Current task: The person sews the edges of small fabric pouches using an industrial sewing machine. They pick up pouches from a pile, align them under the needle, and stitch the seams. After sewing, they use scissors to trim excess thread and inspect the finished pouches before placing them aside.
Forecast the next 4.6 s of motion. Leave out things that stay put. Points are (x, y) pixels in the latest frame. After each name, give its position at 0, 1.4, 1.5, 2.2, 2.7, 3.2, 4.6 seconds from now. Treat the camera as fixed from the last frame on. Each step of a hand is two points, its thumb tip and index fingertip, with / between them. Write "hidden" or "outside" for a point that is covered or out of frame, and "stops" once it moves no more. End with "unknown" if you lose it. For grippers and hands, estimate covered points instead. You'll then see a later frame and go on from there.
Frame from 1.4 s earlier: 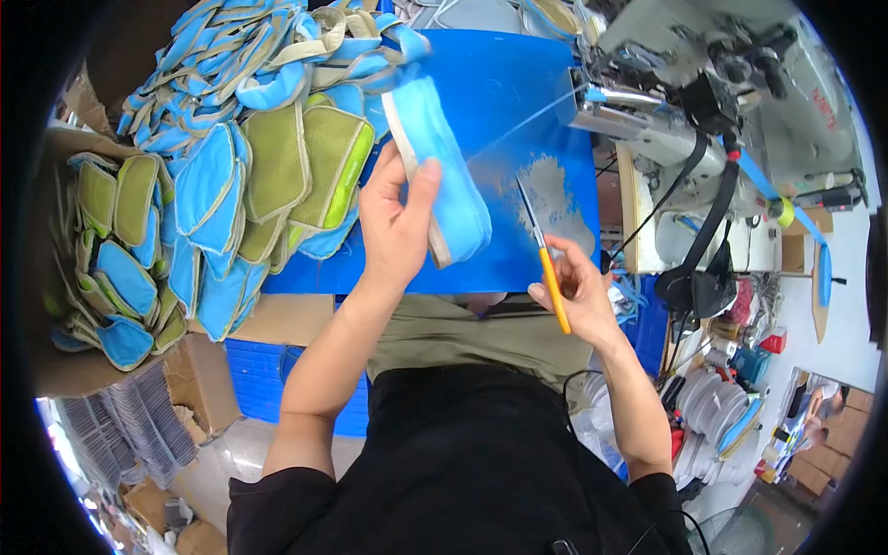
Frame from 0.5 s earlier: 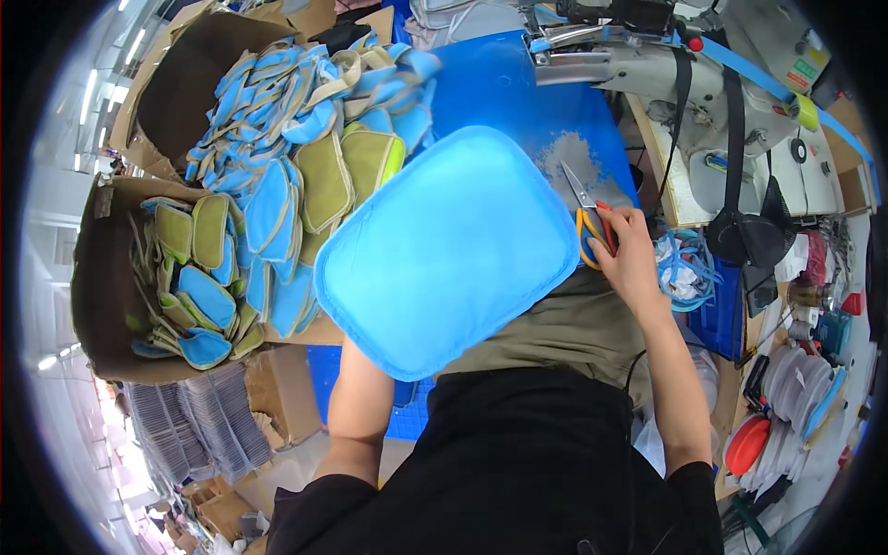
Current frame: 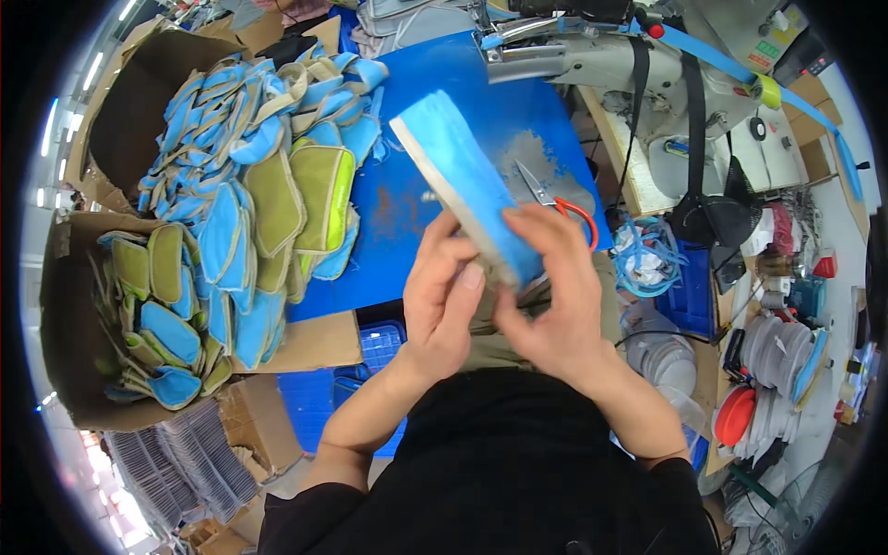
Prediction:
beige and green zip pouch with blue lining: (465, 187) (510, 362) (508, 355) (512, 307) (521, 311) (535, 329) (525, 328)
left hand: (483, 276)/(491, 245) (456, 347)/(498, 351) (452, 337)/(493, 341) (502, 308)/(495, 306) (489, 292)/(490, 278) (509, 323)/(533, 317) (500, 330)/(520, 322)
right hand: (520, 281)/(517, 215) (542, 271)/(572, 297) (546, 253)/(572, 284) (562, 244)/(562, 263) (541, 261)/(554, 300) (571, 247)/(583, 279) (545, 283)/(546, 290)

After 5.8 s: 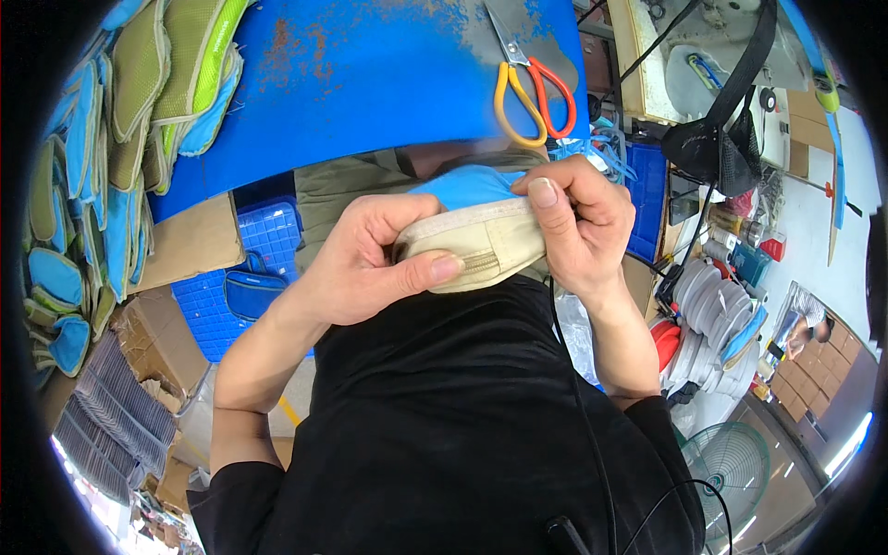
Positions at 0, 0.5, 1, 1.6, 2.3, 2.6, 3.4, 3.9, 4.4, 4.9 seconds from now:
beige and green zip pouch with blue lining: (475, 233) (471, 223) (478, 181) (500, 224) (544, 209) (539, 220) (428, 193) (421, 196) (449, 142) (455, 137)
left hand: (456, 274)/(448, 261) (488, 222)/(465, 215) (365, 159)/(364, 128) (406, 236)/(459, 226) (491, 239)/(519, 209) (498, 251)/(530, 223) (282, 140)/(337, 107) (280, 140)/(365, 109) (379, 162)/(411, 145) (400, 148)/(424, 127)
right hand: (531, 184)/(527, 188) (493, 165)/(511, 196) (593, 122)/(538, 159) (604, 123)/(585, 140) (599, 149)/(566, 132) (589, 154)/(550, 141) (584, 243)/(537, 166) (534, 288)/(509, 196) (542, 234)/(536, 133) (540, 205)/(512, 160)

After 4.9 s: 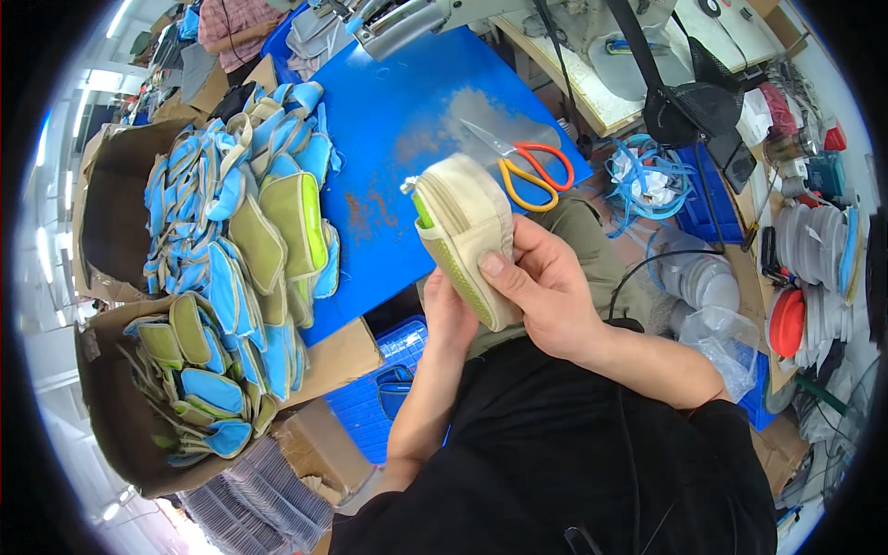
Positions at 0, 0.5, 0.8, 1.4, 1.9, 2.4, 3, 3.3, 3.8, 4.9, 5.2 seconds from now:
beige and green zip pouch with blue lining: (466, 236) (494, 204) (490, 219) (487, 220) (473, 221) (447, 218) (439, 224) (444, 222) (454, 227) (467, 251) (465, 273)
left hand: (453, 254)/(467, 233) (394, 258)/(422, 220) (403, 258)/(421, 214) (410, 276)/(418, 227) (387, 279)/(403, 220) (374, 270)/(383, 226) (356, 279)/(356, 236) (351, 282)/(356, 240) (349, 285)/(369, 248) (411, 283)/(403, 257) (443, 301)/(423, 261)
right hand: (486, 256)/(467, 240) (584, 148)/(556, 138) (580, 162)/(556, 155) (574, 160)/(546, 155) (575, 151)/(544, 144) (560, 163)/(523, 147) (562, 163)/(522, 141) (567, 164)/(520, 146) (553, 182)/(513, 163) (527, 272)/(508, 206) (517, 328)/(485, 283)

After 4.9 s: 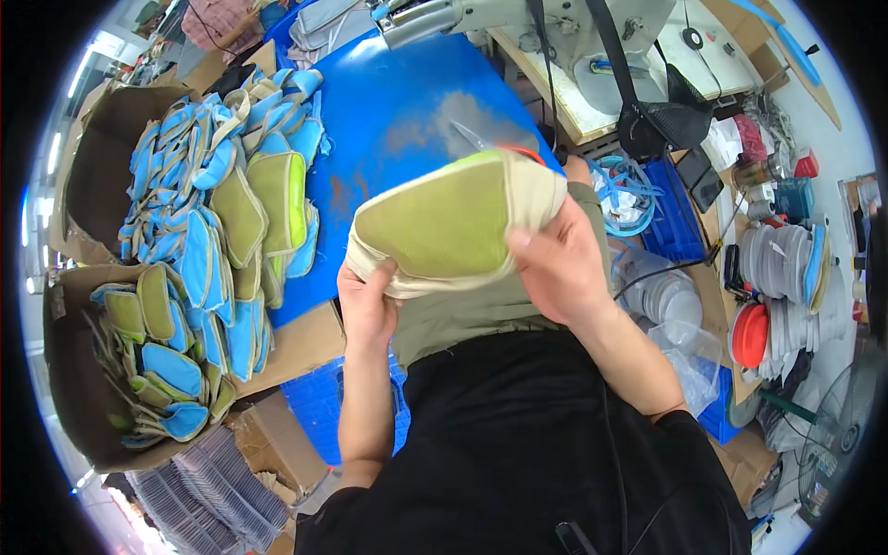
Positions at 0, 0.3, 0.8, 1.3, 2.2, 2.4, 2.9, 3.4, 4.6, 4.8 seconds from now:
beige and green zip pouch with blue lining: (451, 225) (446, 248) (441, 196) (410, 153) (395, 85) (390, 83) (385, 89) (377, 88) (368, 95) (366, 72)
left hand: (390, 259)/(384, 234) (417, 284)/(402, 243) (409, 190)/(430, 195) (361, 197)/(366, 170) (327, 89)/(318, 89) (330, 85)/(320, 83) (334, 82)/(345, 56) (343, 75)/(334, 60) (337, 74)/(353, 51) (344, 51)/(354, 32)
right hand: (511, 232)/(496, 178) (499, 284)/(472, 239) (457, 182)/(497, 191) (463, 161)/(495, 140) (542, 8)/(544, 21) outside outside outside (384, 85)/(388, 84) (383, 64)/(387, 67)

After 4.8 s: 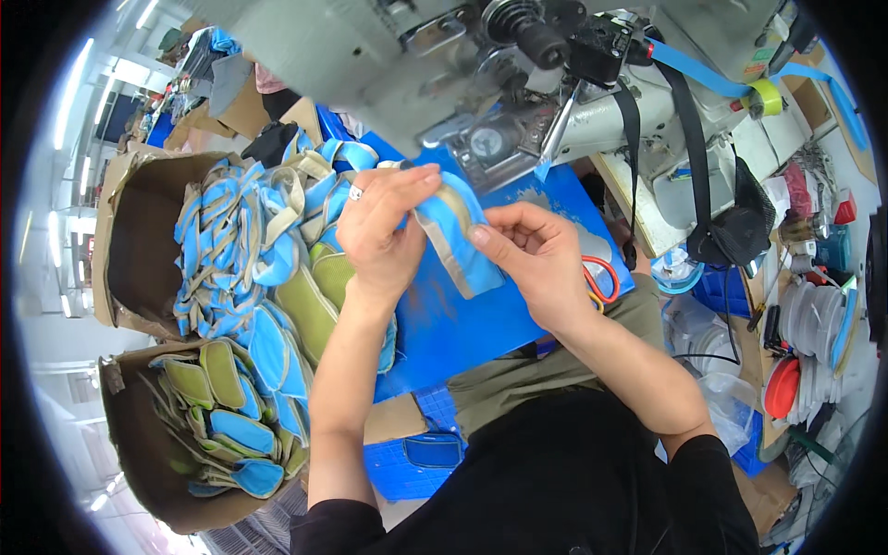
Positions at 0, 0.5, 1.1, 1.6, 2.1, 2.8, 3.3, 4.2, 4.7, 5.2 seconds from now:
beige and green zip pouch with blue lining: (455, 236) (454, 205) (465, 205) (469, 208) (468, 212) (469, 215) (472, 217) (466, 208) (462, 198) (470, 183)
left hand: (422, 195)/(434, 182) (424, 161)/(423, 142) (457, 165)/(458, 162) (451, 161)/(457, 150) (444, 152)/(451, 138) (452, 167)/(445, 138) (454, 167)/(446, 141) (445, 151)/(438, 128) (432, 131)/(432, 116) (438, 125)/(453, 125)
right hand: (476, 233)/(476, 226) (478, 189)/(473, 193) (476, 208)/(480, 197) (484, 210)/(484, 199) (486, 204)/(480, 193) (487, 196)/(476, 188) (494, 191)/(484, 181) (485, 190)/(481, 182) (494, 216)/(490, 194) unknown

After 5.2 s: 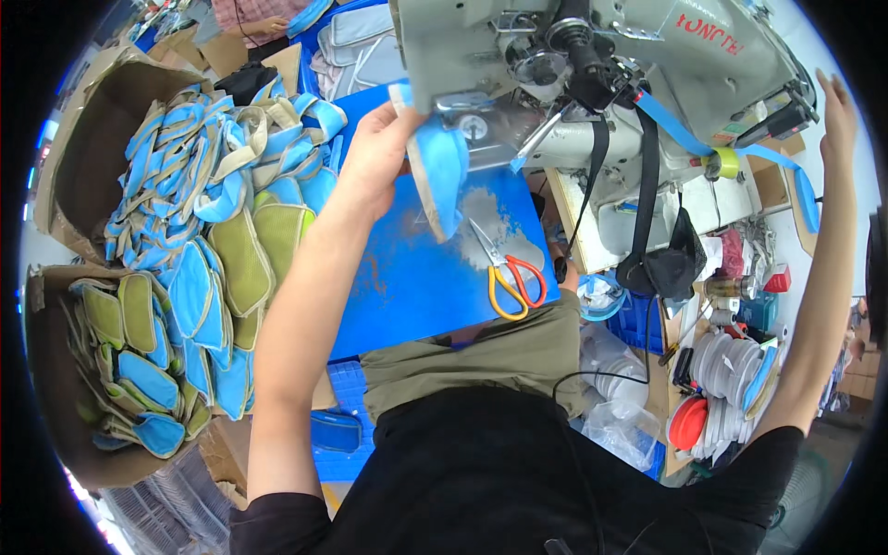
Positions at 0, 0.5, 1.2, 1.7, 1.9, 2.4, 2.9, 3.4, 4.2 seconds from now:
beige and green zip pouch with blue lining: (434, 164) (354, 207) (332, 244) (326, 250) (325, 255) (349, 275) (405, 305) (444, 377) (441, 371)
scissors with yellow and red handles: (499, 262) (499, 262) (491, 263) (433, 281) (428, 276) (465, 260) stops
left hand: (424, 103)/(434, 108) (339, 196)/(343, 193) (337, 247)/(330, 235) (345, 255)/(340, 246) (356, 264)/(347, 252) (372, 285)/(363, 279) (403, 345)/(384, 326) (418, 371)/(435, 355) (440, 404)/(425, 393)

